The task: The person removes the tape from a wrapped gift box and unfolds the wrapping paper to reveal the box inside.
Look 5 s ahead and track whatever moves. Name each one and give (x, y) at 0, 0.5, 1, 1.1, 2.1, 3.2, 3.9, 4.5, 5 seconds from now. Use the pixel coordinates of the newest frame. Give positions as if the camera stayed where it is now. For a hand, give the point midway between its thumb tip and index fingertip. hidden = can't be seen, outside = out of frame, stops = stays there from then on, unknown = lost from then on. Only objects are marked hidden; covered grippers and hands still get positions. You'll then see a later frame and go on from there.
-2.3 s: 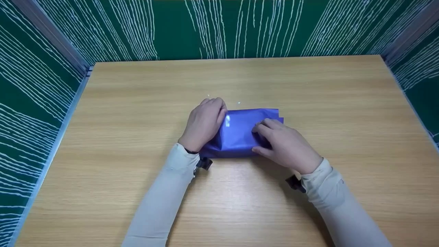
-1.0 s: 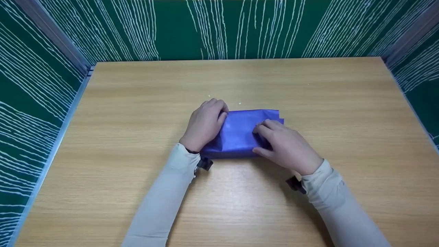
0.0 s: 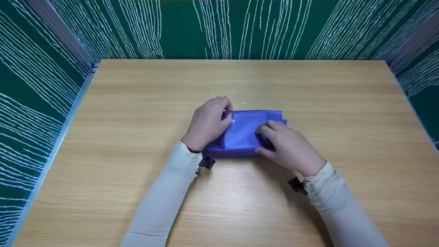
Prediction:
strip of clear tape: (233, 120) (233, 111) (230, 114) (230, 114) (230, 215) stops
left hand: (239, 111) (240, 105) (241, 120) (241, 120) (225, 108) (239, 141) (245, 143) (249, 147) (240, 137)
right hand: (265, 141) (265, 141) (265, 143) (265, 142) (295, 118) (280, 124) (281, 135) (282, 137) (283, 143)

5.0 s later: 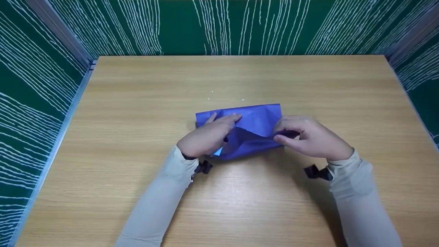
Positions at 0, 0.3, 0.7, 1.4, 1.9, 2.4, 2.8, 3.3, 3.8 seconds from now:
blue wrapping paper: (244, 132) (243, 131) (243, 130) (246, 131) (246, 132) (246, 150) (244, 140) stops
left hand: (241, 133) (237, 131) (241, 124) (256, 129) (249, 143) (231, 123) (226, 118) (227, 132) (230, 156)
right hand: (284, 138) (283, 142) (283, 139) (285, 142) (280, 143) (278, 117) (275, 111) (282, 122) (281, 151)

